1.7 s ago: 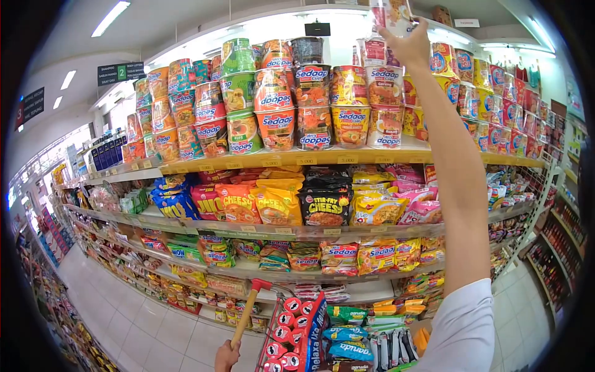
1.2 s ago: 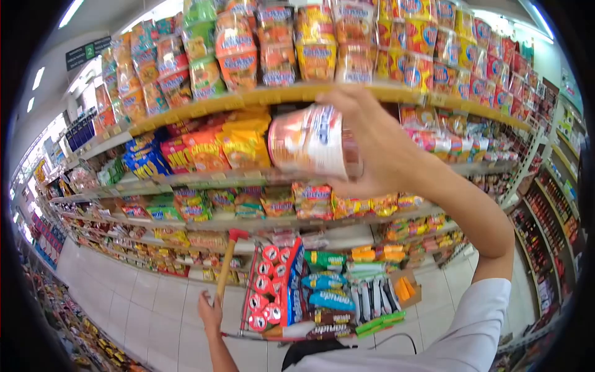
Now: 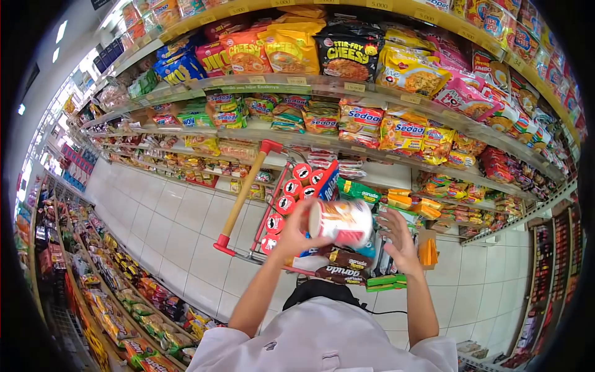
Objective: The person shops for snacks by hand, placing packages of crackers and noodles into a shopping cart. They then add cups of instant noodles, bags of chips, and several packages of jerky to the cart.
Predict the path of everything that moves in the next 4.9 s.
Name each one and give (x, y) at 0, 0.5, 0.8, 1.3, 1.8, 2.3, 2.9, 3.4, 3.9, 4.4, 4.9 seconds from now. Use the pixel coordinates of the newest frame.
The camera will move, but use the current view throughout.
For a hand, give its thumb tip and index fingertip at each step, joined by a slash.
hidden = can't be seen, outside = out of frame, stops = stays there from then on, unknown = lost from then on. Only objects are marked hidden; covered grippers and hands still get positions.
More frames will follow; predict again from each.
white Sedaap instant noodle cup: (341, 223) (297, 165) (298, 169) (294, 168) (321, 195) (313, 223) (299, 212) (363, 63) hidden hidden hidden
left hand: (329, 241)/(315, 200) (292, 172)/(290, 144) (293, 174)/(294, 146) (290, 188)/(282, 159) (321, 230)/(311, 185) (307, 255)/(288, 194) (298, 226)/(288, 190) (356, 79)/(333, 18) unknown
right hand: (383, 246)/(390, 210) (410, 250)/(412, 240) (415, 255)/(415, 247) (412, 249)/(409, 244) (354, 239)/(368, 214) (329, 237)/(337, 215) (334, 261)/(349, 241) (372, 270)/(374, 262) (430, 283)/(428, 279) (457, 273)/(456, 271) (465, 264)/(464, 261)

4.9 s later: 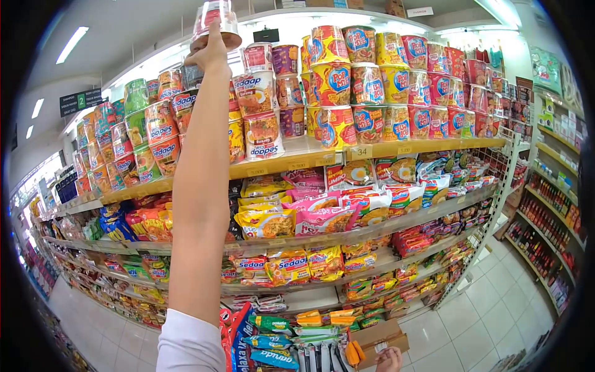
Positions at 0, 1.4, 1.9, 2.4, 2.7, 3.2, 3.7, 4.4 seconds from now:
red shopping cart with wooden-colored handle: (274, 348) (274, 348) (274, 348) (274, 348) (274, 348) (279, 371) outside outside
left hand: (221, 21)/(191, 52) (246, 64)/(214, 56) (185, 342)/(169, 318) unknown
right hand: (393, 348)/(391, 345) (416, 365)/(415, 365) outside unknown

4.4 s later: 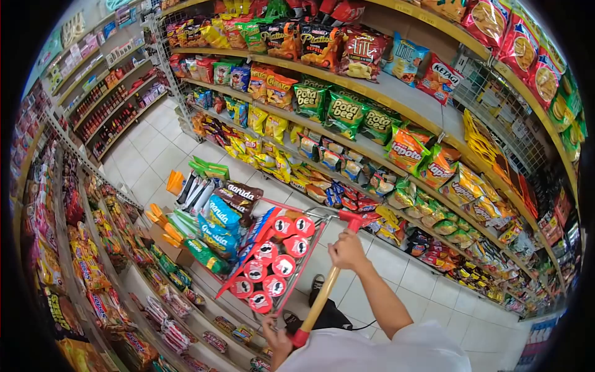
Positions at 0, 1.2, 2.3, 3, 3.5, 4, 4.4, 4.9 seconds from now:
red shopping cart with wooden-colored handle: (246, 237) (277, 175) (266, 155) stops
green Potabee chip bag: (345, 113) (345, 113) (345, 113) (340, 115) (336, 106) (330, 141) (309, 143) (314, 154)
left hand: (282, 331)/(275, 325) (313, 248)/(304, 239) (212, 142)/(216, 134) (212, 172)/(213, 169) (264, 154)/(268, 147) (297, 148)/(305, 138) (297, 151)/(306, 145) (285, 152)/(299, 138)
right hand: (330, 248)/(338, 251) (353, 172)/(358, 176) (344, 163)/(348, 159) (341, 108)/(348, 104) (344, 102)/(347, 101) (342, 128)/(349, 127) (329, 129)/(332, 127) (329, 136)/(331, 133)

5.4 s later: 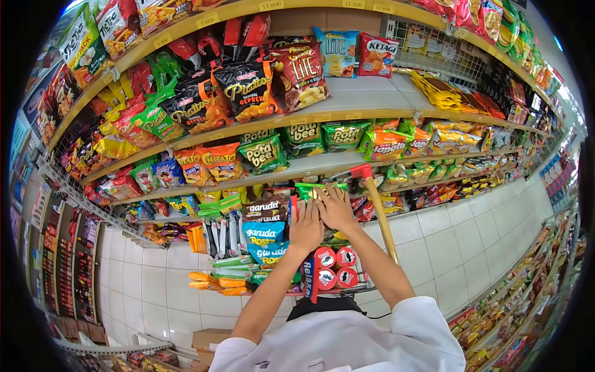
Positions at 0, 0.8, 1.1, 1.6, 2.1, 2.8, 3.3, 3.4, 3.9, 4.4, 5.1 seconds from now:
red shopping cart with wooden-colored handle: (284, 244) (298, 241) (295, 239) (295, 236) (293, 235) (290, 236) (285, 238) (284, 239) (287, 243) stops
green Potabee chip bag: (344, 136) (344, 136) (344, 136) (353, 134) (345, 136) (346, 135) (349, 138) (351, 141) (344, 135) (347, 156) (327, 257)
left hand: (321, 223)/(316, 203) (344, 212)/(338, 195) (349, 205)/(338, 190) (351, 137)/(351, 118) (347, 137)/(338, 123) (352, 134)/(340, 120) (352, 142)/(344, 127) (353, 145)/(347, 132) (348, 140)/(344, 126) (361, 160)/(357, 132) (338, 230)/(325, 221)
right hand: (317, 202)/(317, 188) (364, 200)/(365, 183) (371, 204)/(370, 186) (371, 205)/(370, 188) (370, 205)/(369, 187) (371, 204)/(369, 187) (370, 203)/(369, 186) (370, 203)/(368, 187) (389, 165)/(395, 153) (387, 145)/(393, 133) (392, 171)/(395, 164)

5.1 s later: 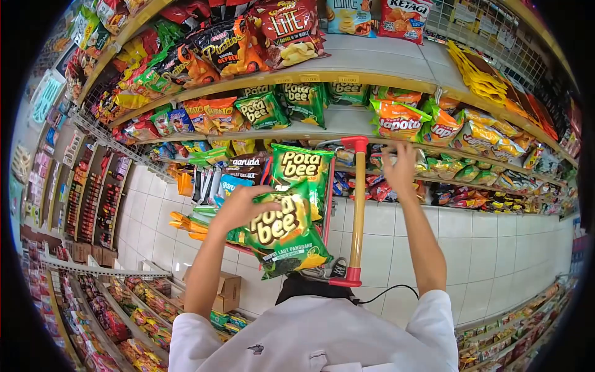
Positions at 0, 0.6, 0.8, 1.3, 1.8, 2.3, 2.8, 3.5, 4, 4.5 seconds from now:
red shopping cart with wooden-colored handle: (265, 209) (265, 209) (265, 209) (265, 209) (263, 206) (264, 207) (263, 202) (286, 210) stops
green Potabee chip bag: (261, 110) (261, 110) (261, 110) (261, 110) (261, 110) (261, 110) (261, 110) (261, 110) (275, 112) (225, 110)
left hand: (278, 208)/(271, 194) (301, 200)/(297, 193) (301, 193)/(297, 189) (273, 244)/(267, 224) (313, 252)/(303, 216) (309, 251)/(302, 220) (306, 249)/(296, 219) (250, 119)/(245, 95) (254, 114)/(260, 99) (194, 124)/(192, 105)
right hand: (386, 155)/(392, 147) (276, 260)/(298, 232) (273, 256)/(298, 229) (277, 261)/(304, 240) (325, 254)/(343, 241) (332, 246)/(342, 231) (337, 237)/(350, 219) (351, 265)/(366, 262) stops

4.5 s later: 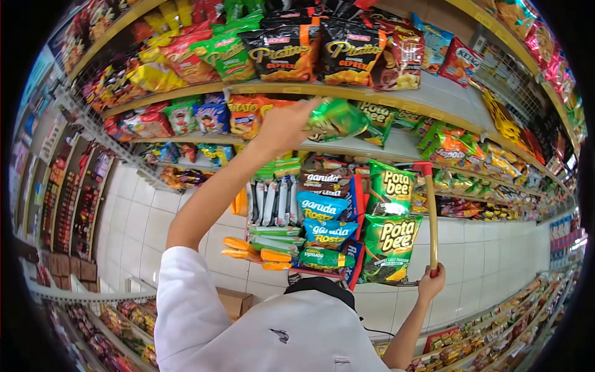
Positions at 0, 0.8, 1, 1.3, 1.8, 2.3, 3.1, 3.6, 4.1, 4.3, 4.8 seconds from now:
green Potabee chip bag: (335, 120) (271, 194) (276, 194) (279, 193) (279, 192) (282, 199) stops
green Potabee chip bag: (327, 104) (327, 104) (327, 104) (327, 104) (327, 104) (329, 111) (338, 118) (343, 123) (328, 146) (276, 183) (272, 218)
left hand: (312, 130)/(319, 106) (257, 193)/(236, 167) (272, 199)/(262, 172) (287, 207)/(281, 178) (290, 210)/(285, 177) (331, 126)/(329, 108) (331, 107)/(338, 98) (339, 122)/(347, 118) (291, 157)/(291, 135) (250, 179)/(246, 165) (243, 208)/(227, 187)
right hand: (429, 267)/(437, 264) (288, 213)/(297, 191) (289, 213)/(301, 192) (292, 215)/(301, 196) (299, 220)/(311, 197) (393, 319)/(383, 305) (368, 327)/(360, 325) (365, 324)/(359, 322) (436, 322)/(431, 317) (428, 284)/(422, 278) (285, 237)/(307, 209)

